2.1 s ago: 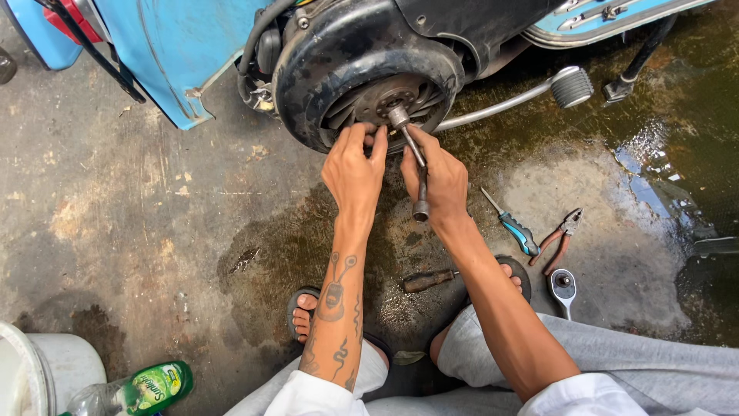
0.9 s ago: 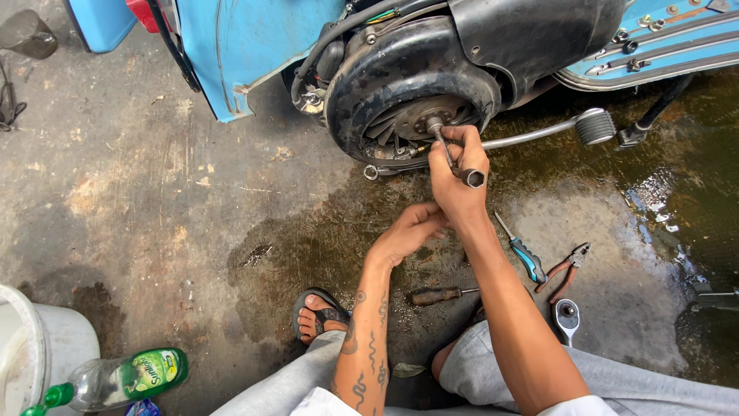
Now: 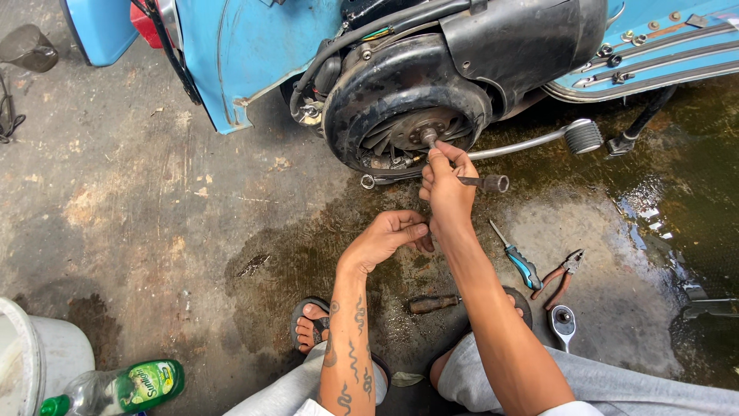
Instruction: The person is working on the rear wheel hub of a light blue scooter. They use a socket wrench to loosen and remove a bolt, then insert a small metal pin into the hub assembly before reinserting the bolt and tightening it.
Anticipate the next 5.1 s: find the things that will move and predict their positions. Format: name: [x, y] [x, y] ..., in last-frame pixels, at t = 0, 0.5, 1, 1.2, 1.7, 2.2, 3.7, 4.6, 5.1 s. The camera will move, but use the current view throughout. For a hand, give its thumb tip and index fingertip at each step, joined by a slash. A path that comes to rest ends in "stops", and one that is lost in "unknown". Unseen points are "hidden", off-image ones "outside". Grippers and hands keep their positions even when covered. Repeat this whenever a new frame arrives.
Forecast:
left hand: [432, 229]/[436, 230] [425, 224]/[425, 228] [381, 176]/[373, 124] [378, 170]/[374, 125] [375, 164]/[372, 127] [377, 165]/[373, 126] [383, 166]/[372, 131] [425, 187]/[373, 125] [361, 182]/[371, 132]
right hand: [433, 150]/[433, 145] [436, 154]/[425, 158] [440, 149]/[420, 154] [439, 151]/[427, 148] [439, 163]/[427, 163] [432, 158]/[426, 157] [434, 147]/[421, 150] [433, 171]/[437, 142] [431, 162]/[433, 140]

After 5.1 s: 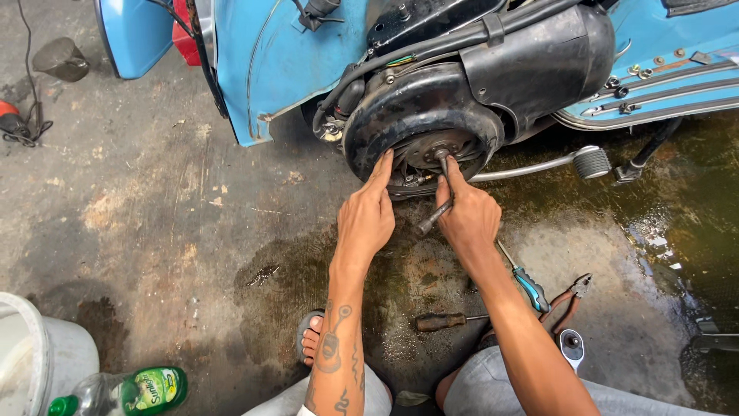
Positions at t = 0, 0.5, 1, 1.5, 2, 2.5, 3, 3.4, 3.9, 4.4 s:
Y-shaped metal socket wrench: [451, 196] [453, 198] [456, 205] [453, 194] [451, 195] [452, 197] [459, 217] [455, 201] [453, 199] [450, 198]
left hand: [380, 196]/[391, 149] [387, 194]/[393, 149] stops
right hand: [445, 180]/[448, 159] [449, 172]/[435, 162] [449, 196]/[449, 184] [447, 182]/[448, 166] [445, 176]/[448, 160] [443, 170]/[431, 160] [447, 196]/[443, 187] [446, 187]/[448, 176] [447, 183]/[449, 172] [443, 180]/[448, 168]

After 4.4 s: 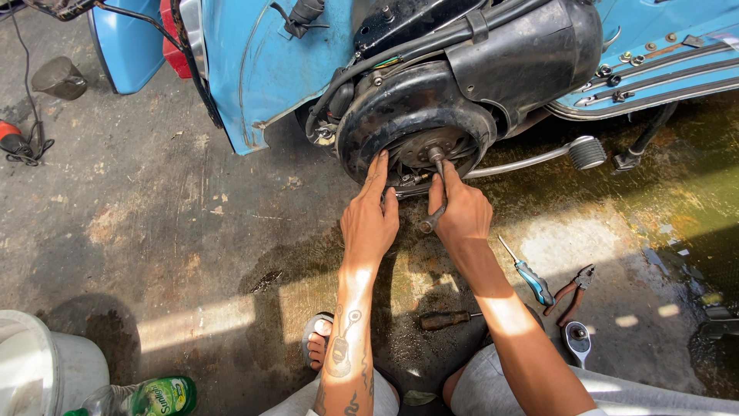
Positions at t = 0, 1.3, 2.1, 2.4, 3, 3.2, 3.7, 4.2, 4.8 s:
Y-shaped metal socket wrench: [447, 195] [446, 190] [448, 187] [449, 186] [447, 187] [449, 185] [445, 221] [450, 214] [459, 221]
right hand: [439, 178]/[444, 165] [435, 171]/[433, 160] [439, 169]/[432, 161] [440, 169]/[433, 160] [444, 173]/[433, 167] [443, 168]/[431, 165] [439, 205]/[427, 199] [444, 199]/[433, 192] [449, 208]/[440, 207]

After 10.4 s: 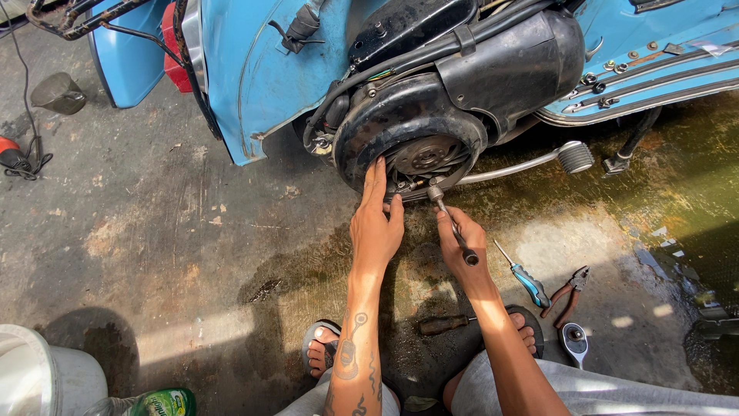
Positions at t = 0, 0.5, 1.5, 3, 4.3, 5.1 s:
Y-shaped metal socket wrench: [453, 226] [452, 227] [453, 221] [442, 201] stops
right hand: [443, 214]/[433, 213] [442, 214]/[433, 213] [441, 209]/[432, 208] [432, 186]/[437, 179] [434, 175]/[427, 172] [438, 170]/[423, 164]

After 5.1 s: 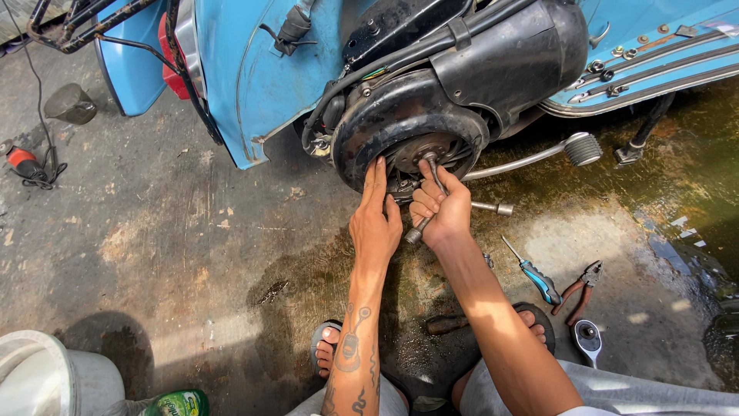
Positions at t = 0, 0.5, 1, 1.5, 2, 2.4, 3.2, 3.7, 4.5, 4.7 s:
right hand: [437, 167]/[422, 162] [441, 176]/[403, 206] [422, 199]/[439, 174] [435, 177]/[420, 169] [441, 173]/[423, 165] [429, 231]/[435, 246] [433, 184]/[438, 172] [432, 182]/[426, 172] [425, 201]/[409, 222] [436, 225]/[437, 199]

